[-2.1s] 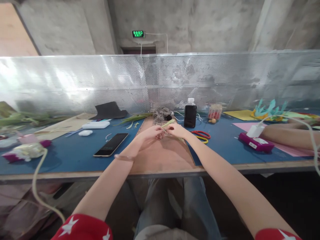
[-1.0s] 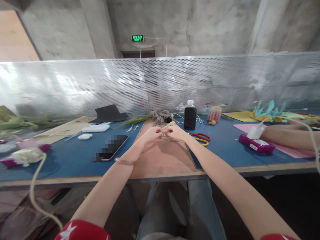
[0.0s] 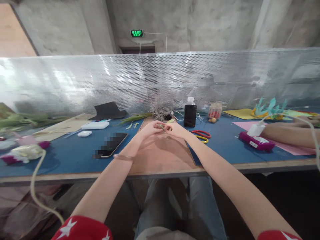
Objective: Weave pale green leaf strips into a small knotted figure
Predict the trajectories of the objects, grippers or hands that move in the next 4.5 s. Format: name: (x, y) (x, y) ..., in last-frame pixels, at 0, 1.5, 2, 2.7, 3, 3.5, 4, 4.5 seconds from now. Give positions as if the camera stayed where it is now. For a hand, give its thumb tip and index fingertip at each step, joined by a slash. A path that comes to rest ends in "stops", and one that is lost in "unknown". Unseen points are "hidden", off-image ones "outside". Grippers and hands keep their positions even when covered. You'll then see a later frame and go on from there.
scissors with red and yellow handles: (198, 135) (172, 131) (170, 133) (173, 130) stops
pale green woven leaf figure: (164, 128) (160, 127) (158, 126) (161, 127) (161, 128) (162, 128) (161, 128) (161, 132)
left hand: (163, 128)/(165, 126) (159, 123)/(159, 123) (155, 119)/(155, 119) (159, 119)/(160, 119) (156, 118)/(158, 118) (155, 117)/(157, 117) (157, 118)/(158, 119) (160, 118)/(160, 118)
right hand: (163, 131)/(164, 130) (167, 120)/(170, 132) (166, 128)/(171, 138) (167, 127)/(170, 135) (167, 132)/(172, 138) (168, 131)/(174, 139) (169, 130)/(172, 138) (168, 129)/(173, 137)

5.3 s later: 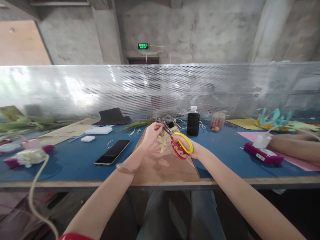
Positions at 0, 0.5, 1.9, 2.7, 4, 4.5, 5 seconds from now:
scissors with red and yellow handles: (176, 139) (176, 139) (176, 140) (178, 136) (200, 131) stops
pale green woven leaf figure: (163, 141) (163, 141) (163, 141) (165, 139) (173, 146) (174, 147) (168, 146)
left hand: (163, 126)/(163, 126) (164, 127)/(164, 127) (165, 128)/(165, 128) (164, 127)/(165, 127) (112, 143)/(118, 145) (173, 141)/(174, 140) (179, 136)/(179, 136)
right hand: (172, 135)/(176, 145) (173, 135)/(175, 146) (173, 135)/(173, 145) (175, 131)/(174, 139) (208, 122)/(199, 127) (208, 122)/(199, 127) (205, 122)/(194, 125)

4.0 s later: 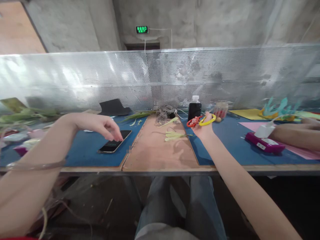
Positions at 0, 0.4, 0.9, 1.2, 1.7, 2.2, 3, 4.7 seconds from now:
scissors with red and yellow handles: (201, 121) (201, 121) (200, 122) (188, 123) (186, 121) (183, 121) (188, 120) (180, 128)
pale green woven leaf figure: (174, 136) (175, 136) (169, 136) (160, 130) (166, 130) (166, 132) (166, 130) (162, 123)
left hand: (112, 132)/(118, 134) (173, 130)/(174, 130) (180, 126)/(180, 126) (169, 119)/(171, 120) (175, 125)/(176, 129) (174, 120)/(174, 123) (174, 126)/(174, 127) (164, 115)/(165, 114)
right hand: (210, 112)/(200, 116) (210, 111)/(200, 116) (207, 111)/(195, 115) (187, 114)/(181, 120) (180, 117)/(178, 119) (179, 117)/(177, 117) (183, 117)/(181, 117) (176, 127)/(176, 133)

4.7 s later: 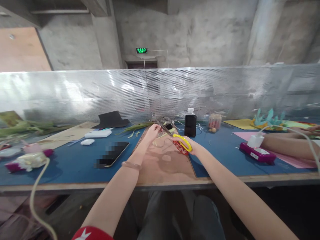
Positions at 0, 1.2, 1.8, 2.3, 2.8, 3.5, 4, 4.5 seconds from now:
scissors with red and yellow handles: (177, 139) (177, 140) (178, 140) (180, 139) (182, 139) (182, 144) (184, 147) (184, 147)
pale green woven leaf figure: (159, 134) (162, 134) (162, 134) (162, 134) hidden hidden (154, 146) (152, 143)
left hand: (161, 126)/(162, 126) (166, 128)/(166, 128) (166, 128)/(166, 128) (166, 131)/(166, 131) (141, 170)/(141, 172) (157, 145)/(162, 148) (163, 142)/(164, 144) (162, 134)/(163, 134)

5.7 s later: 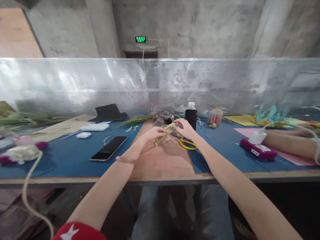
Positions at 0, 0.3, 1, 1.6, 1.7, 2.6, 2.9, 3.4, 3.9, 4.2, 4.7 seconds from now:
pale green woven leaf figure: (161, 139) (164, 140) (166, 135) (167, 132) (167, 132) (165, 128) (165, 133) (164, 131) (167, 126) stops
pale green leaf strip: (170, 126) (170, 126) (170, 126) (170, 126) (170, 126) (173, 119) (175, 120) hidden hidden hidden hidden
left hand: (167, 134)/(168, 135) (169, 133)/(169, 133) (165, 127)/(164, 125) (170, 132)/(171, 133) (170, 130)/(171, 132) (166, 123)/(170, 125) (168, 127)/(170, 125) (169, 132)/(173, 127) (167, 127)/(171, 127) stops
right hand: (174, 127)/(173, 124) (170, 132)/(170, 131) (170, 128)/(170, 130) (169, 130)/(169, 132) (169, 130)/(168, 132) (168, 130)/(168, 130) (169, 129)/(168, 129) stops

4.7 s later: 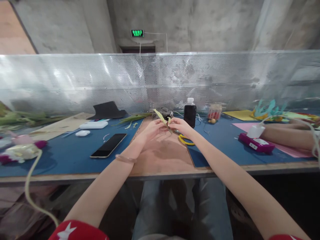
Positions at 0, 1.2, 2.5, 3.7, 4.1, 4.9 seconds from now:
pale green woven leaf figure: (165, 122) (164, 130) (168, 129) stops

